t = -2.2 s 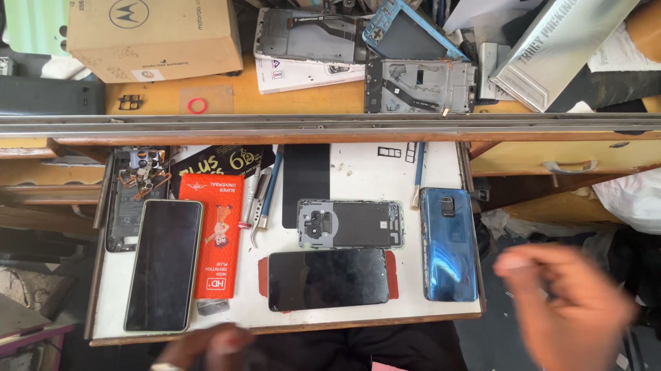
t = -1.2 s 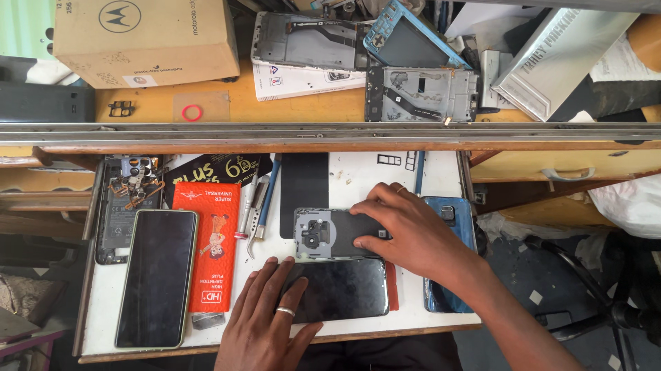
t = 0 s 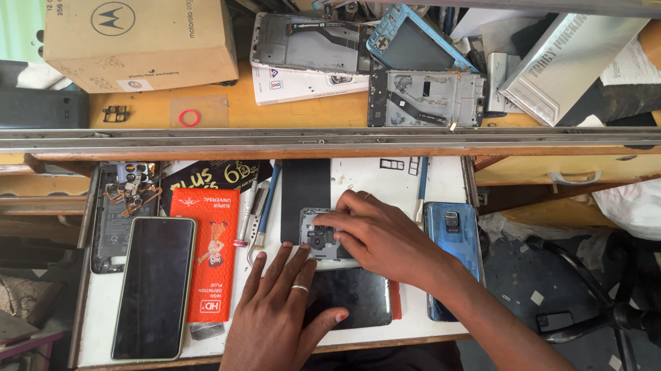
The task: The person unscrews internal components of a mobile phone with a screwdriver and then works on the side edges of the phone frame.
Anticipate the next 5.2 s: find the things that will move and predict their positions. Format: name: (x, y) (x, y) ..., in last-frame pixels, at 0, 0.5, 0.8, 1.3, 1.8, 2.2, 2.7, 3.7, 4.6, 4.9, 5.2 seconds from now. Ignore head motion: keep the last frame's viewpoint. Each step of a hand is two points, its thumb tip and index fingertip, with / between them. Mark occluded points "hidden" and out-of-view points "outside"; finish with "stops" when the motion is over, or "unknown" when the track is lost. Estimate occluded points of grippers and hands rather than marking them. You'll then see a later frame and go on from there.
left hand: (344, 314)/(306, 265) (342, 313)/(304, 268) (343, 312)/(305, 267) (342, 311)/(306, 266) (342, 307)/(306, 266) (344, 307)/(306, 267) (343, 306)/(305, 269) (334, 298)/(301, 267) stops
right hand: (338, 237)/(319, 225) (340, 239)/(319, 228) (336, 238)/(322, 227) (339, 238)/(326, 225) (339, 241)/(317, 227) (350, 241)/(312, 233) (334, 256)/(308, 241) (346, 256)/(325, 248) (348, 242)/(327, 236) (354, 238)/(328, 233) (355, 235)/(326, 231)

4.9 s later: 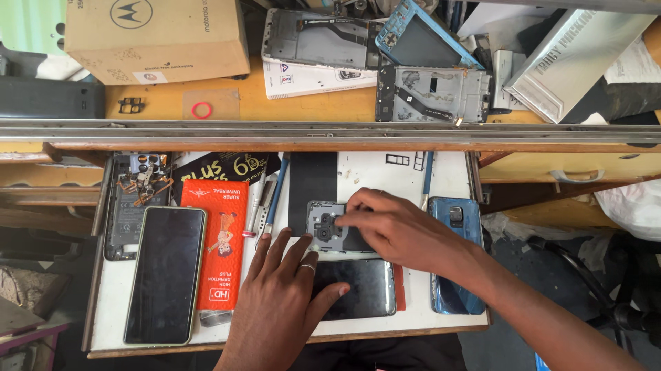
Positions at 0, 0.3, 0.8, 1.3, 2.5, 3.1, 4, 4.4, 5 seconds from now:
silver precision screwdriver with pink cap: (255, 205) (255, 205) (255, 205) (255, 205) (255, 205) (256, 204) (412, 294) (507, 265) (482, 255)
left hand: (344, 288)/(307, 258) (342, 289)/(306, 258) (344, 290)/(307, 261) (343, 290)/(308, 258) (343, 289)/(308, 258) (242, 253)/(249, 239) (403, 348)/(392, 327) (349, 324)/(341, 273) (326, 331)/(320, 271)
right hand: (361, 230)/(335, 225) (362, 228)/(333, 224) (358, 229)/(326, 222) (359, 227)/(334, 223) (362, 230)/(336, 225) (389, 216)/(374, 211) (388, 292)/(393, 269) (488, 260)/(483, 245) (493, 247)/(496, 215)

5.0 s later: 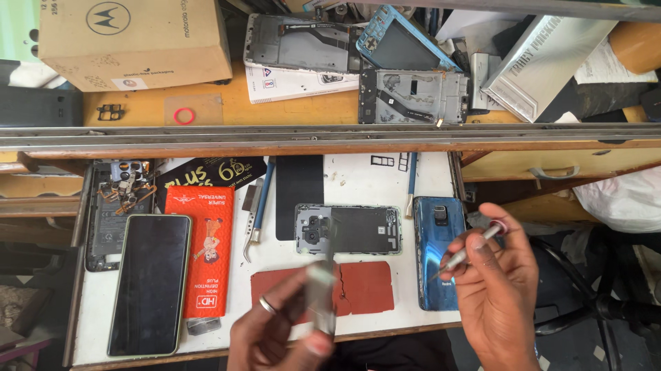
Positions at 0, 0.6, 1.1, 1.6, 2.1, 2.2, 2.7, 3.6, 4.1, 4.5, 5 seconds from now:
opened smartphone with black screen and exposed battery: (323, 292) (321, 304) (333, 312) (335, 312) (325, 314) (323, 319) (319, 313) (327, 332) (321, 324) (300, 306) (307, 303)
silver precision screwdriver with pink cap: (467, 250) (446, 284) (431, 325) (418, 320) (401, 302) (397, 302) (380, 297) (372, 321) (358, 306) (339, 259) (349, 264)
left hand: (318, 331)/(311, 271) (276, 306)/(329, 272) (288, 317)/(333, 279) (280, 318)/(333, 283) (260, 303)/(323, 268) (255, 298)/(320, 263) (258, 284)/(316, 257) (261, 308)/(311, 276) (249, 292)/(305, 262) (235, 272)/(305, 246) (242, 275)/(302, 247)
right hand: (476, 241)/(478, 211) (453, 285)/(480, 271) (440, 326)/(479, 310) (421, 319)/(447, 307) (381, 297)/(398, 295) (372, 296)/(392, 298) (352, 300)/(372, 298) (351, 332)/(374, 338) (355, 316)/(365, 304) (331, 273)/(339, 257) (334, 276)/(350, 251)

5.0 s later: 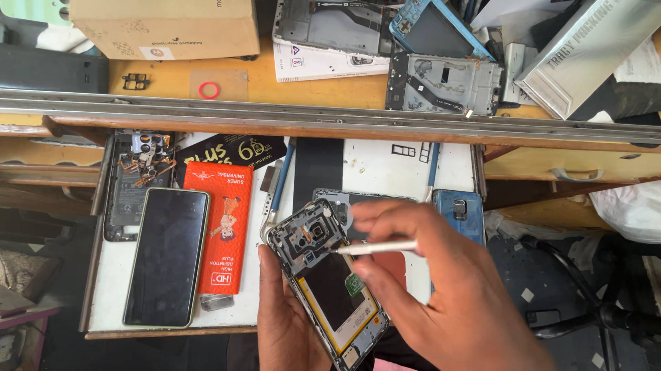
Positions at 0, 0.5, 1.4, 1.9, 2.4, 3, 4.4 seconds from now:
opened smartphone with black screen and exposed battery: (329, 284) (329, 289) (334, 291) (337, 291) (330, 291) (326, 294) (350, 271)
silver precision screwdriver with pink cap: (380, 247) (390, 257) (399, 263) (402, 266) (391, 267) (394, 254) (432, 224)
left hand: (261, 252)/(321, 229) (265, 253)/(320, 236) (270, 255)/(331, 229) (274, 257)/(336, 229) (268, 255)/(329, 235) (267, 255)/(334, 238) (296, 227)/(362, 212)
right hand: (363, 259)/(383, 234) (372, 264)/(391, 242) (378, 263)/(402, 245) (378, 261)/(408, 251) (366, 273)/(386, 257) (384, 262)/(403, 237) (417, 226)/(439, 206)

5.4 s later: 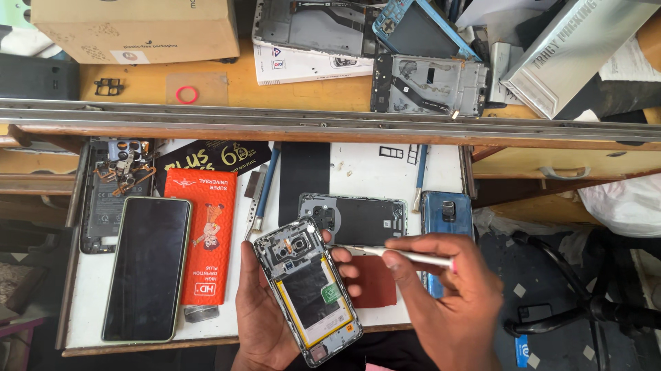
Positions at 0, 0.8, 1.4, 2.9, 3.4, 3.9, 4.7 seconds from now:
silver precision screwdriver with pink cap: (401, 255) (361, 243) hidden (353, 219) (364, 228) (357, 228) (395, 219)
left hand: (243, 243)/(329, 234) (245, 248)/(317, 222) (241, 248)/(317, 237) (243, 250)/(314, 220) (244, 251)/(321, 226) (243, 250)/(326, 234) (248, 246)/(322, 215)
right hand: (394, 258)/(411, 244) (338, 247)/(349, 232) (312, 241)/(311, 226) (336, 227)/(348, 201) (352, 233)/(369, 211) (344, 235)/(361, 210) (382, 222)/(401, 197)

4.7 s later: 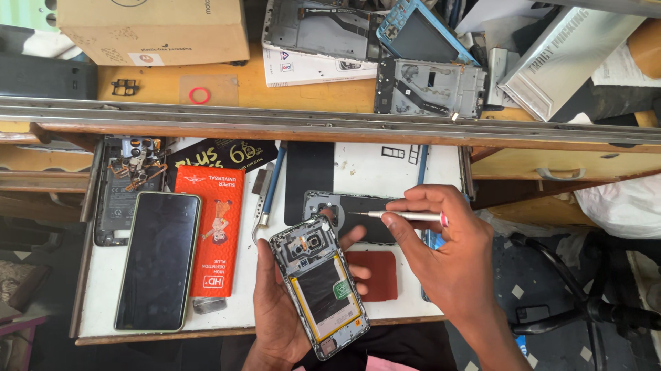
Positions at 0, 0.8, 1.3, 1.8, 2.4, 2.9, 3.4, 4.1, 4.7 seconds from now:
opened smartphone with black screen and exposed battery: (319, 288) (344, 278) (337, 283) (335, 284) (334, 282) (329, 282) stops
silver precision screwdriver with pink cap: (400, 215) (409, 226) (414, 243) (384, 236) (381, 240) (383, 226) (362, 241) (351, 245) hidden
left hand: (258, 241)/(329, 213) (286, 224)/(363, 211) (282, 231)/(350, 213) (284, 235)/(345, 213) (282, 229)/(347, 209) (273, 232)/(336, 205) (279, 233)/(335, 212) (277, 233)/(329, 205) (282, 232)/(338, 226)
right hand: (388, 218)/(406, 194) (397, 228)/(418, 205) (402, 240)/(423, 220) (364, 239)/(384, 216) (358, 238)/(378, 236) (372, 224)/(391, 228) (345, 239)/(363, 235) (329, 244)/(344, 238) (310, 231)/(313, 221)

